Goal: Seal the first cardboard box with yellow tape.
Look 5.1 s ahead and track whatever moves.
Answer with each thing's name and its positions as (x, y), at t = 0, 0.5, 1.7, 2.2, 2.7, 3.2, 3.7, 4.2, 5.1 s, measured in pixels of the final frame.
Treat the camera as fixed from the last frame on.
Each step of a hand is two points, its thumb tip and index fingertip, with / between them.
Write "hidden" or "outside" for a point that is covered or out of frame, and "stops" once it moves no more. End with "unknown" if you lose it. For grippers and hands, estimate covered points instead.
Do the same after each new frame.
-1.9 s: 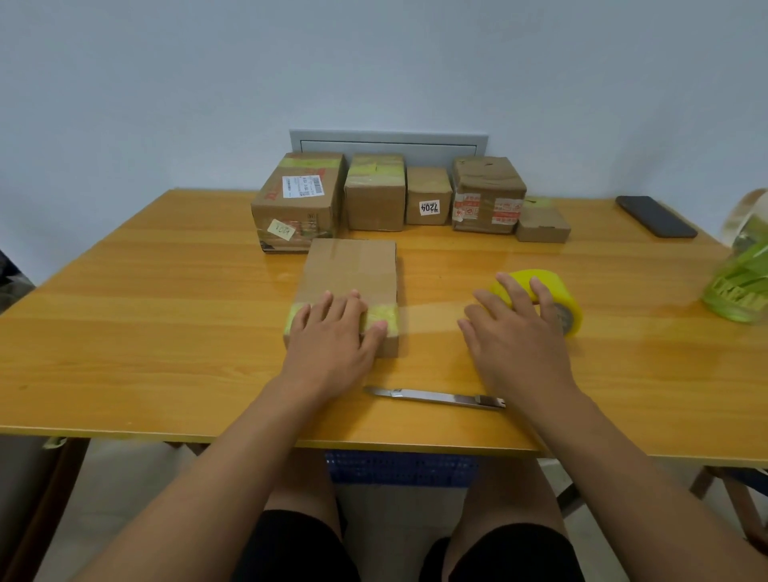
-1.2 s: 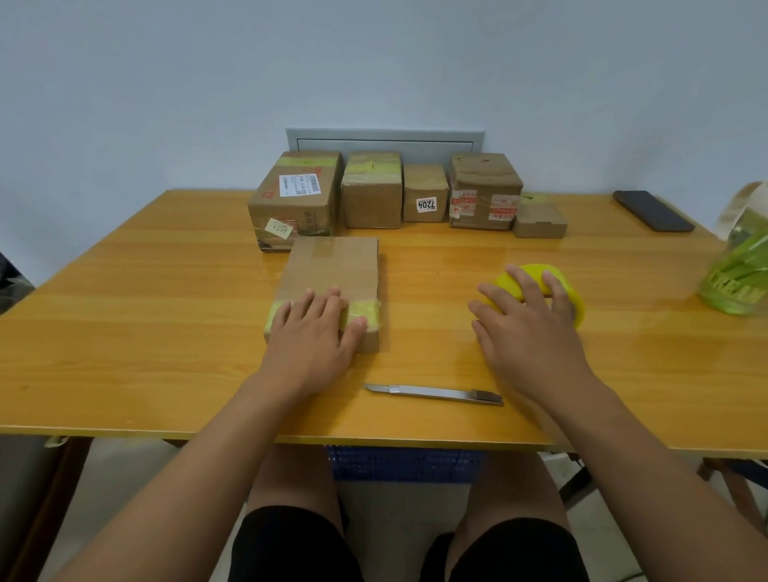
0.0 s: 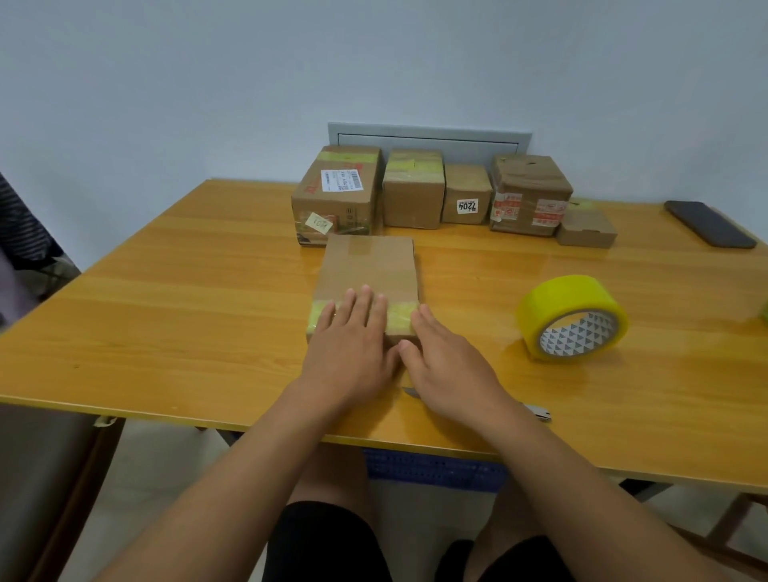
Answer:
flat cardboard box with 1218 sticker: (367, 283) (369, 292) (443, 275) (424, 235) (416, 266) (420, 285) (419, 282) (419, 283) (351, 285)
left hand: (400, 335)/(382, 286) (376, 348)/(352, 286) (406, 308)/(382, 286) (401, 294)/(388, 280) (405, 309)/(375, 292) (415, 318)/(408, 290) (415, 338)/(415, 308) (415, 335)/(422, 296) (351, 368)/(348, 324)
right hand: (400, 336)/(410, 301) (411, 337)/(409, 309) (479, 255)/(478, 241) (433, 304)/(463, 271) (419, 313)/(449, 301) (421, 309)/(457, 312) (432, 334)/(420, 292) (428, 338)/(428, 289) (381, 376)/(375, 327)

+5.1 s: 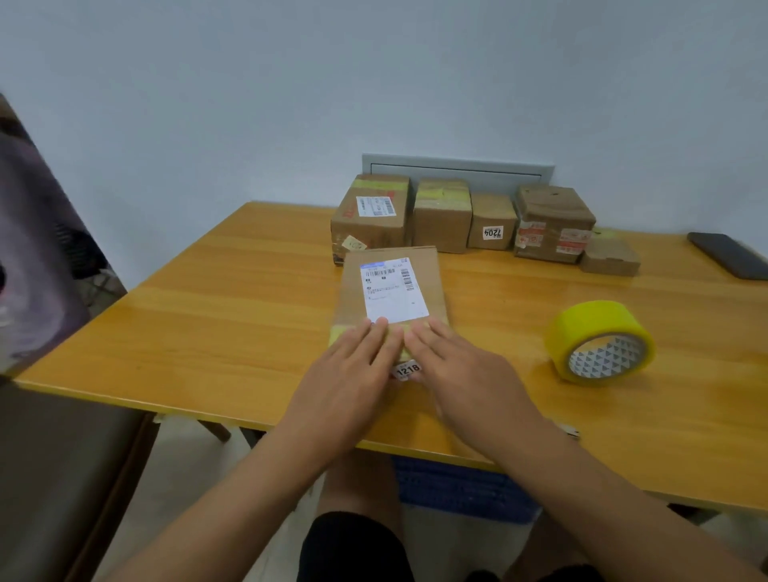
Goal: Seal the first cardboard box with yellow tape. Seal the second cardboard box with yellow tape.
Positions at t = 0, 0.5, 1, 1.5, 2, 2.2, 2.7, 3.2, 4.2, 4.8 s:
flat cardboard box with 1218 sticker: (391, 302) (260, 300) (284, 250) (303, 229) stops
long cardboard box with red print: (371, 216) (371, 216) (371, 216) (371, 216) (371, 216) (371, 216) (374, 223) (363, 272) (418, 276) (408, 295)
left hand: (391, 378)/(386, 338) (254, 354)/(250, 318) (269, 274)/(274, 254) (286, 252)/(295, 232) (326, 238)/(317, 194) (367, 242)/(364, 192) (364, 247)/(365, 216) (324, 316)/(337, 272) (408, 296)/(393, 283) (388, 286)/(383, 272)
right hand: (417, 389)/(412, 341) (354, 340)/(360, 301) (346, 332)/(352, 295) (347, 329)/(354, 292) (346, 329)/(354, 292) (347, 328)/(354, 291) (371, 301)/(374, 298) (428, 290)/(429, 262) (422, 322)/(428, 297) (413, 338)/(431, 290)

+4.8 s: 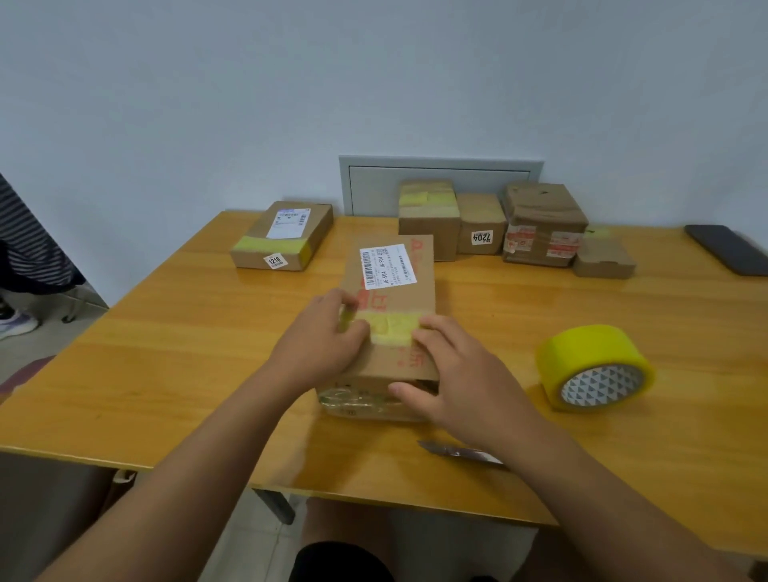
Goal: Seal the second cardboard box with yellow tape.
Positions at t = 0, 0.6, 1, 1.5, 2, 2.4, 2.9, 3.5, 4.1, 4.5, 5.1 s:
long cardboard box with red print: (384, 326) (397, 329) (400, 326) (399, 323) (399, 323) (399, 323) (399, 323) (399, 323) (393, 328) stops
roll of yellow tape: (594, 367) (594, 367) (584, 371) (571, 375) (577, 387) (599, 335) (541, 317) (506, 324) (495, 329) (497, 330) (496, 336)
left hand: (362, 317)/(358, 299) (374, 314)/(371, 300) (371, 306)/(369, 298) (524, 366)/(520, 328) (510, 361)/(519, 326) (459, 291)/(469, 288) (449, 312)/(451, 310) (366, 274)/(369, 287) (364, 296)/(352, 276) (361, 298)/(355, 284) (362, 303)/(360, 289)
right hand: (388, 382)/(408, 322) (397, 389)/(419, 335) (515, 333)/(518, 310) (548, 400)/(555, 345) (557, 418)/(580, 360) (600, 382)/(621, 292) (533, 363)/(559, 268) (471, 334)/(475, 274) (450, 338)/(442, 295) (445, 336)/(435, 296) (447, 340)/(436, 301)

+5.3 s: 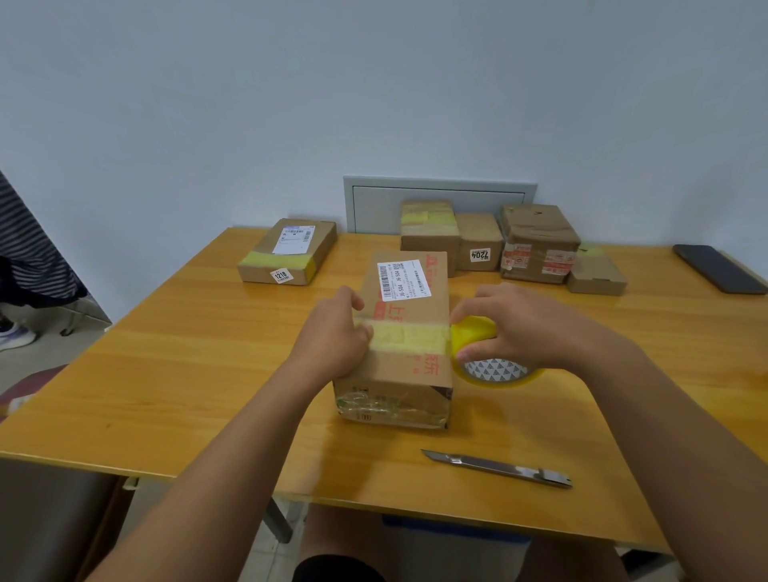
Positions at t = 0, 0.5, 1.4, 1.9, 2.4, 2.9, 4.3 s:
long cardboard box with red print: (398, 340) (402, 334) (403, 334) (403, 334) (404, 334) (398, 324) (399, 318)
roll of yellow tape: (494, 349) (488, 351) (485, 350) (487, 353) (489, 352) (483, 315) (484, 294)
left hand: (369, 321)/(365, 304) (435, 345)/(421, 302) (454, 412)/(454, 326) (451, 408)/(423, 311) (454, 410)/(450, 326) (444, 380)/(433, 308) (422, 372)/(405, 333)
right hand: (451, 353)/(440, 316) (453, 356)/(446, 316) (492, 350)/(478, 295) (507, 353)/(491, 290) (513, 356)/(512, 294) (503, 330)/(530, 284) (506, 302)/(509, 251)

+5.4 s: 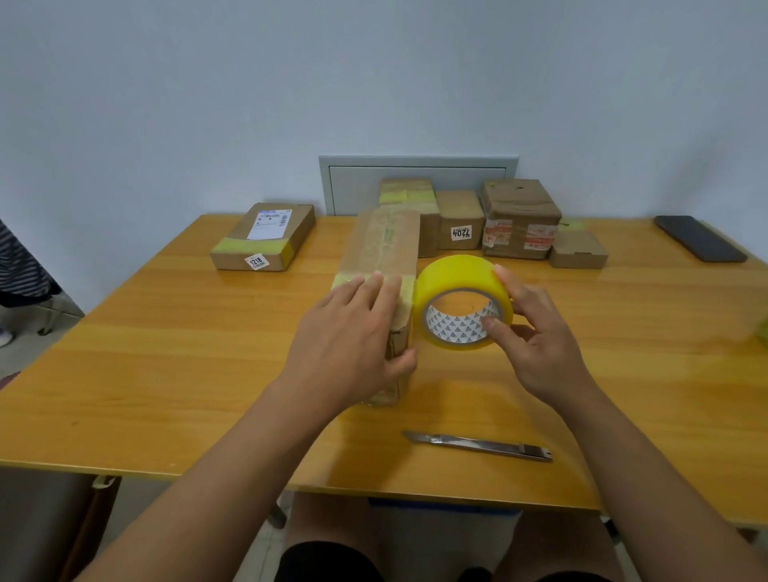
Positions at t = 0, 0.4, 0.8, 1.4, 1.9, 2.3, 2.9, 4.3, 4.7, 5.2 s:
long cardboard box with red print: (378, 298) (372, 297) (352, 295) (363, 326) (365, 316) (365, 319) (367, 306) (373, 297) (375, 299) (364, 290)
roll of yellow tape: (462, 302) (455, 299) (428, 280) (330, 265) (321, 266) (340, 267) (459, 285) (460, 323) (459, 324) (455, 307)
left hand: (423, 343)/(398, 273) (415, 338)/(397, 262) (388, 321)/(365, 258) (337, 329)/(310, 306) (392, 362)/(368, 331) (391, 359)/(379, 323) (393, 362)/(383, 323) (423, 372)/(392, 290) (421, 380)/(405, 288) (415, 370)/(390, 285)
right hand: (485, 319)/(499, 265) (469, 319)/(498, 260) (428, 319)/(460, 261) (349, 291)/(366, 246) (333, 300)/(355, 230) (361, 291)/(358, 224) (477, 274)/(458, 224) (477, 329)/(477, 276) (473, 336)/(482, 275) (470, 325)/(495, 263)

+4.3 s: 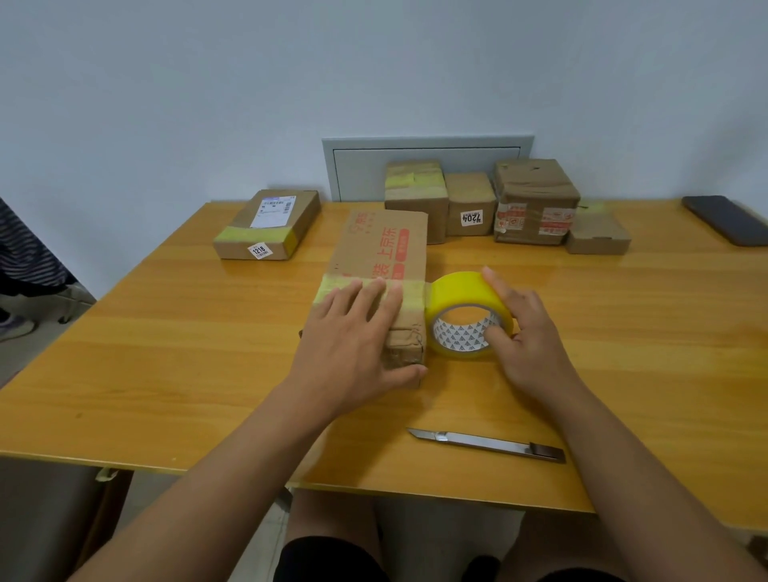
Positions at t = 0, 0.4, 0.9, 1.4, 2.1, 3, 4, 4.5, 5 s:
long cardboard box with red print: (376, 288) (377, 289) (365, 281) (358, 305) (334, 309) (346, 294) (345, 296) (364, 311) (351, 315)
roll of yellow tape: (468, 314) (467, 315) (462, 297) (364, 231) (341, 238) (432, 298) (422, 292) (388, 246) (319, 255)
left hand: (428, 367)/(396, 279) (426, 375)/(410, 277) (418, 366)/(393, 274) (365, 335)/(309, 270) (378, 349)/(351, 305) (390, 357)/(360, 310) (385, 345)/(369, 259) (341, 316)/(325, 257) (309, 333)/(297, 305)
right hand: (487, 320)/(486, 264) (482, 328)/(491, 264) (479, 316)/(507, 250) (379, 269)/(409, 185) (364, 263)/(378, 187) (450, 316)/(462, 253) (418, 320)/(450, 266) (402, 273)/(434, 206) (332, 283)/(356, 231)

